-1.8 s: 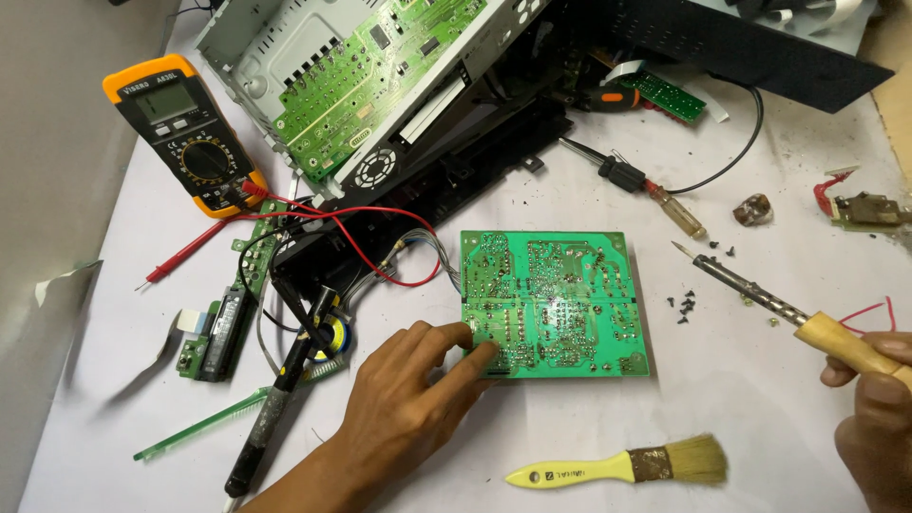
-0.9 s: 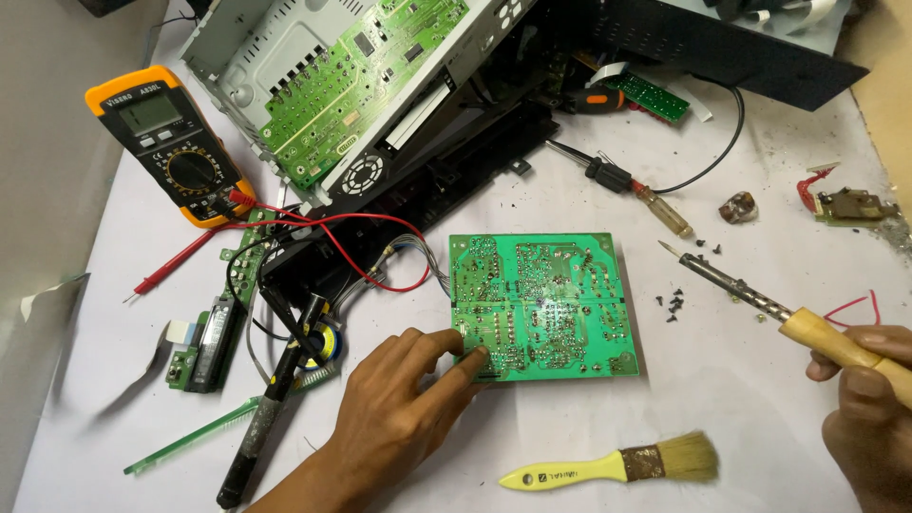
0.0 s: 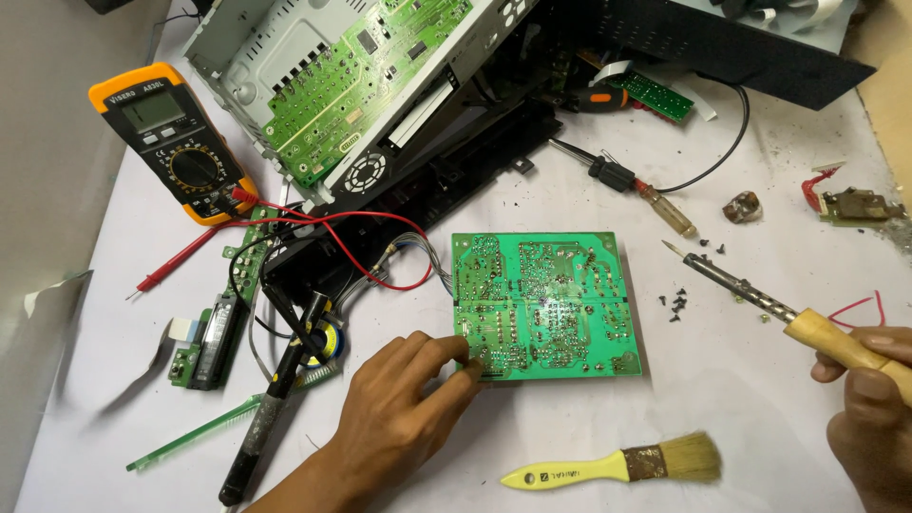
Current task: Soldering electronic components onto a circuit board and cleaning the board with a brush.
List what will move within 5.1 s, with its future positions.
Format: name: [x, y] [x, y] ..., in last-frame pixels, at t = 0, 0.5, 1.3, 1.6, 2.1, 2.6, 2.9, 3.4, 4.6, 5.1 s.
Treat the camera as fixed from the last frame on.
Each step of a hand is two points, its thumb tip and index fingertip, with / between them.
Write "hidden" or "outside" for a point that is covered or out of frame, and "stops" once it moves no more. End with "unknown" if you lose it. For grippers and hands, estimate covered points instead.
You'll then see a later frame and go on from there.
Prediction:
wooden-handled soldering iron: [805, 326] [805, 326] [800, 328] [798, 334] [798, 340] [790, 351] [803, 346] [786, 301] [788, 338] [796, 335]
left hand: [475, 366]/[468, 374] [455, 347]/[445, 345] [461, 346]/[441, 358] [463, 347]/[443, 361] [464, 350]/[441, 369] [462, 350]/[440, 371] [464, 352]/[434, 378] [468, 369]/[448, 392] [470, 386]/[435, 406] [469, 388]/[433, 405]
right hand: [877, 370]/[867, 348] [882, 375]/[874, 342] [862, 377]/[866, 336] [871, 387]/[844, 367] [863, 391]/[868, 366] [845, 396]/[843, 366] [862, 358]/[841, 354] [867, 289]/[818, 297] [863, 354]/[851, 338] [875, 349]/[862, 336]

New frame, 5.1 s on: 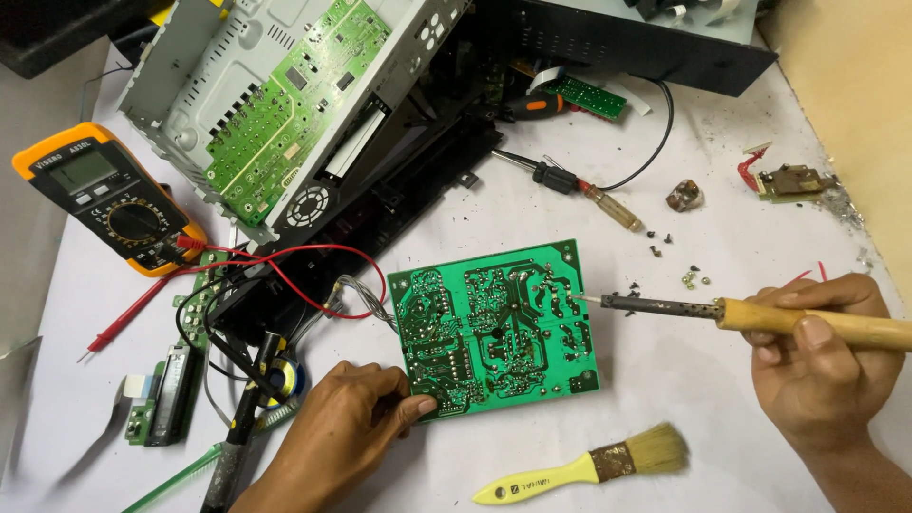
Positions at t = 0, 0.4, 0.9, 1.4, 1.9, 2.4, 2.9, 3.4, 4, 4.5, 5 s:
wooden-handled soldering iron: [738, 315] [740, 309] [739, 303] [725, 297] [725, 296] [730, 294] [744, 298] stops
right hand: [807, 321]/[798, 309] [807, 315]/[798, 306] [807, 308]/[797, 302] [789, 317]/[786, 299] [787, 316]/[787, 299] [795, 312]/[793, 297] [820, 309]/[807, 295] stops

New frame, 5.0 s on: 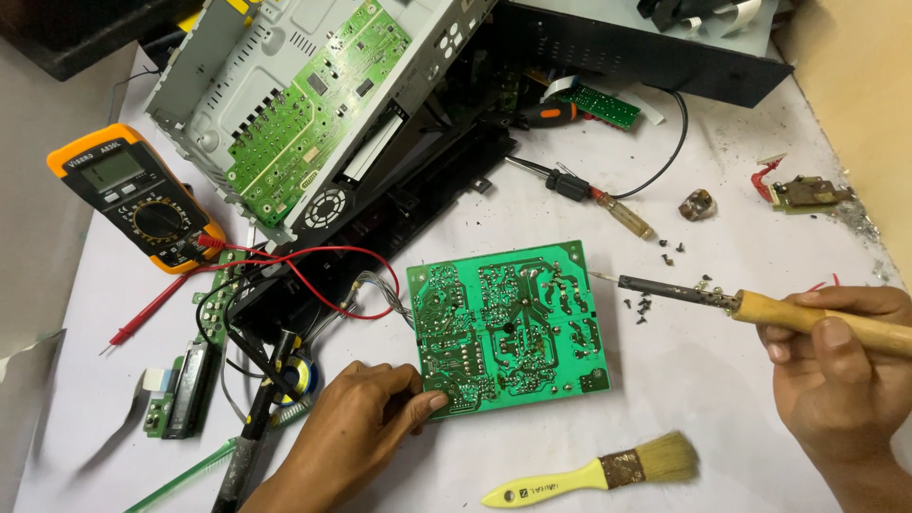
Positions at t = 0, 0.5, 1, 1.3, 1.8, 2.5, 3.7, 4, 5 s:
wooden-handled soldering iron: [752, 306] [752, 308] [749, 308] [749, 308] [747, 309] [755, 301] outside [889, 254] [747, 212]
left hand: [444, 399]/[411, 422] [442, 389]/[417, 414] [440, 386]/[420, 409] [414, 365]/[413, 361] [426, 382]/[421, 339] [447, 388]/[444, 351] [423, 374]/[414, 358] [419, 373]/[415, 350] [433, 379]/[413, 334]
right hand: [829, 320]/[819, 308] [829, 323]/[813, 311] [828, 321]/[811, 308] [829, 323]/[811, 309] [832, 322]/[804, 310] [839, 311]/[811, 300] outside/[909, 266] outside/[891, 272] [617, 497]/[601, 452]

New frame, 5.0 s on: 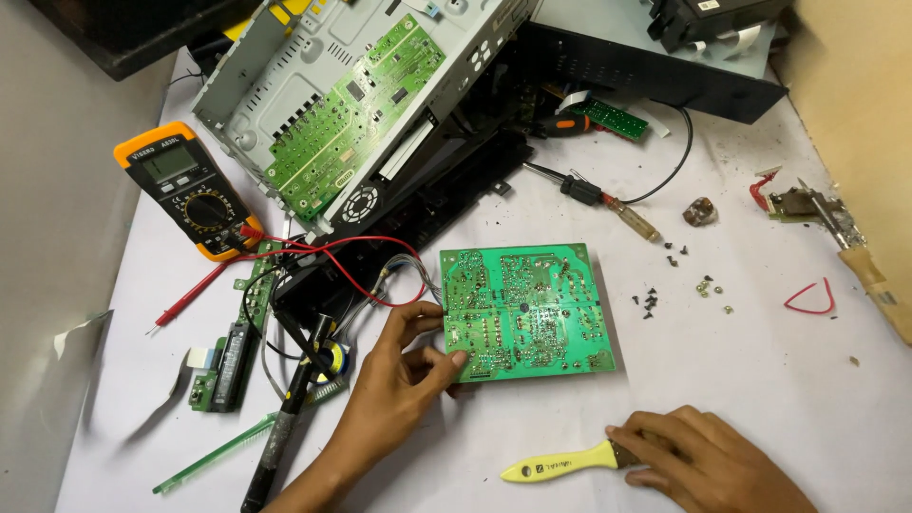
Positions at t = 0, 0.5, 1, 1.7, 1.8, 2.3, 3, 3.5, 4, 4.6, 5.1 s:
yellow-handled paintbrush: [606, 455] [698, 322] [622, 335] [499, 477] [470, 484] [537, 432] [559, 410] [526, 420] [542, 398] [520, 352] [521, 384]
left hand: [462, 360]/[443, 320] [461, 371]/[439, 333] [460, 375]/[438, 340] stops
right hand: [628, 475]/[613, 432] [642, 313]/[626, 300] [572, 314]/[570, 287] [523, 495]/[508, 492] [525, 499]/[507, 493] [547, 470]/[525, 420] [548, 404]/[539, 395] [510, 421]/[502, 403] [514, 400]/[510, 378] [489, 352]/[489, 319] [496, 390]/[483, 365]

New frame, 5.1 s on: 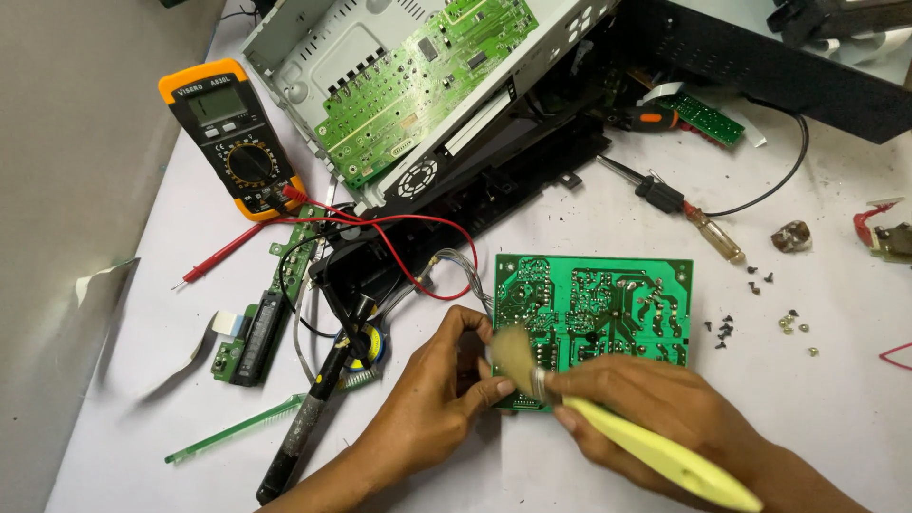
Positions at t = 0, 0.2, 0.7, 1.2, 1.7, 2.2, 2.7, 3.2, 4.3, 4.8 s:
yellow-handled paintbrush: [606, 420] [703, 415] [667, 385] [674, 422] [801, 328] [802, 348] [823, 366] [812, 372] [778, 376] [713, 419]
left hand: [510, 382]/[490, 350] [510, 381]/[489, 351] [508, 380]/[488, 351] [509, 379]/[488, 350] [507, 378]/[489, 348] [504, 378]/[487, 347] [505, 376]/[488, 345] [510, 370]/[493, 337] stops
right hand: [563, 416]/[551, 385] [640, 406]/[620, 390] [618, 386]/[599, 366] [619, 439]/[636, 450] [795, 336]/[788, 297] [782, 339]/[785, 307] [795, 347]/[797, 320] [760, 346]/[752, 330] [728, 359]/[724, 341] [672, 401]/[663, 401]

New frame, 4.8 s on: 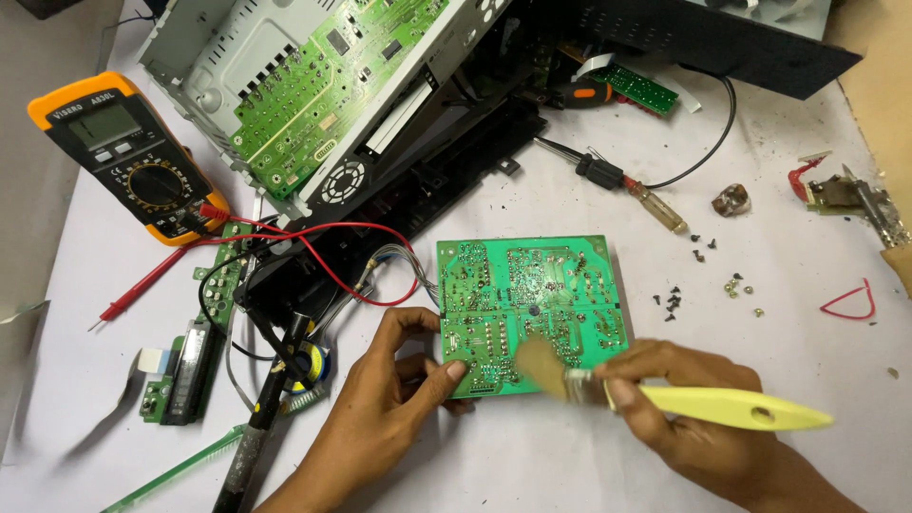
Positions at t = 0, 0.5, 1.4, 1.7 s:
yellow-handled paintbrush: [658, 399] [667, 432] [685, 441] [641, 422]
right hand: [618, 385]/[612, 385] [617, 437]/[602, 404] [643, 427]/[627, 408] [602, 418]/[589, 395]

